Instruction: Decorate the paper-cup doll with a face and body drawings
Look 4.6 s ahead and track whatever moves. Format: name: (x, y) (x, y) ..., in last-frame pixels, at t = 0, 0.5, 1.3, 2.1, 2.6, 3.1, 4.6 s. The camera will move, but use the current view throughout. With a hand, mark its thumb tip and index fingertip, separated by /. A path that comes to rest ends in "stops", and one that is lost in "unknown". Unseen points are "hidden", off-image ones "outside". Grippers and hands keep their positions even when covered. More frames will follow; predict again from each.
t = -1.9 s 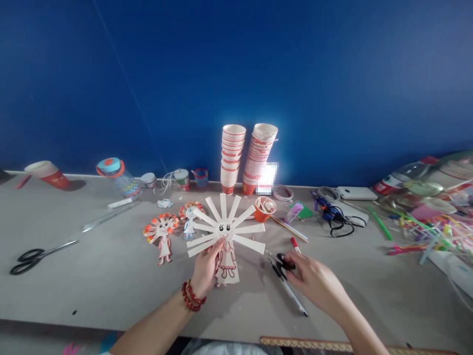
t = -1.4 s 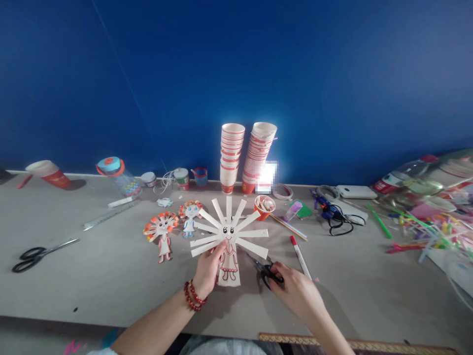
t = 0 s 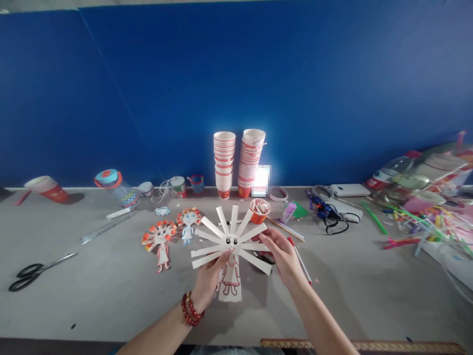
white paper-cup doll with fanned strips: (231, 246) (229, 247) (228, 251) (231, 256) (235, 264) (241, 265) (233, 280)
left hand: (227, 250)/(229, 249) (219, 253)/(225, 253) (197, 253)/(203, 252) (205, 237)/(206, 238) (226, 231)/(223, 234) (230, 236)/(227, 232) (232, 245)/(225, 247)
right hand: (261, 235)/(258, 232) (264, 228)/(261, 233) (254, 234)/(258, 239) (262, 262)/(271, 269) (230, 230)/(226, 229) (228, 232)/(230, 236) (230, 238)/(231, 240)

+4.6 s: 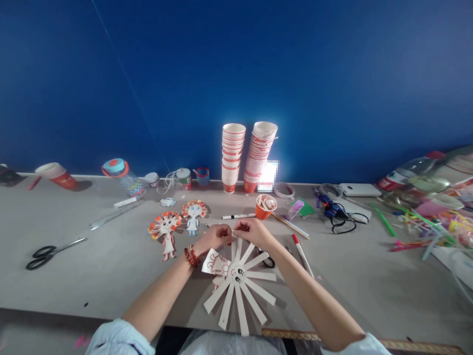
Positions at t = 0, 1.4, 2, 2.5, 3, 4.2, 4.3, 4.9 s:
thin wooden stick: (291, 227) (283, 219) (261, 247) (253, 234) (261, 231) (258, 233) stops
left hand: (237, 239)/(229, 240) (233, 230)/(234, 228) (233, 230)/(233, 228) (230, 227)/(232, 228) (234, 228)/(233, 231) (233, 231)/(234, 233) (233, 231)/(234, 233) (234, 236)/(233, 236)
right hand: (235, 232)/(236, 234) (289, 223)/(288, 225) (273, 249)/(262, 249) (258, 234)/(250, 233) (243, 230)/(237, 228) (237, 232)/(235, 234) stops

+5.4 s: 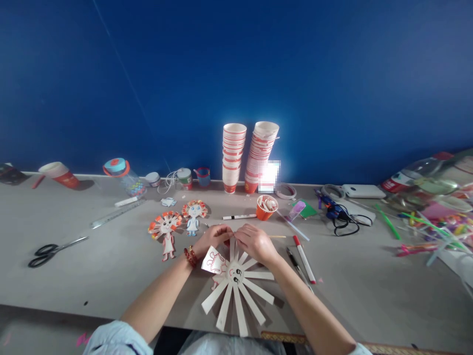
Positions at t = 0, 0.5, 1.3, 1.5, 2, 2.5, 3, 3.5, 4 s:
white paper-cup doll with fanned strips: (235, 273) (232, 272) (231, 274) (231, 273) (228, 273) (228, 271) (226, 269) (227, 268) (229, 265)

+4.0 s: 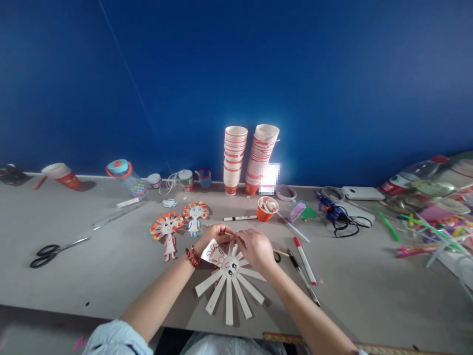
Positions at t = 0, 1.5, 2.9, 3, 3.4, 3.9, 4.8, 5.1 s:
white paper-cup doll with fanned strips: (231, 266) (234, 265) (235, 260) stops
left hand: (233, 234)/(236, 235) (236, 239)/(231, 241) (236, 242)/(231, 243) (235, 241)/(232, 244) (233, 242)/(230, 243) (234, 241)/(232, 245) (232, 244)/(234, 239) (232, 245)/(233, 242)

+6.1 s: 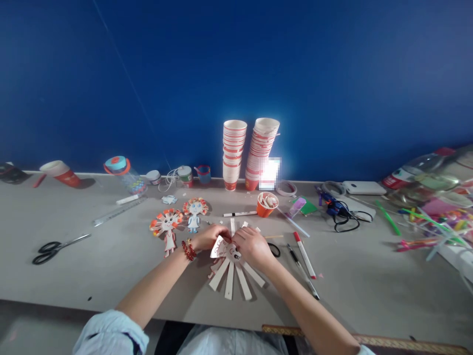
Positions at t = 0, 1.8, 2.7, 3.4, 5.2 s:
thin wooden stick: (256, 238) (251, 230) (250, 229) (249, 230) (257, 227)
left hand: (233, 241)/(234, 237) (226, 221)/(227, 218) (230, 251)/(235, 235) (230, 244)/(236, 234) (234, 224)/(238, 224)
right hand: (236, 240)/(235, 244) (239, 237)/(238, 237) (238, 238)/(237, 237) (240, 239)/(233, 237) (244, 227)/(241, 223)

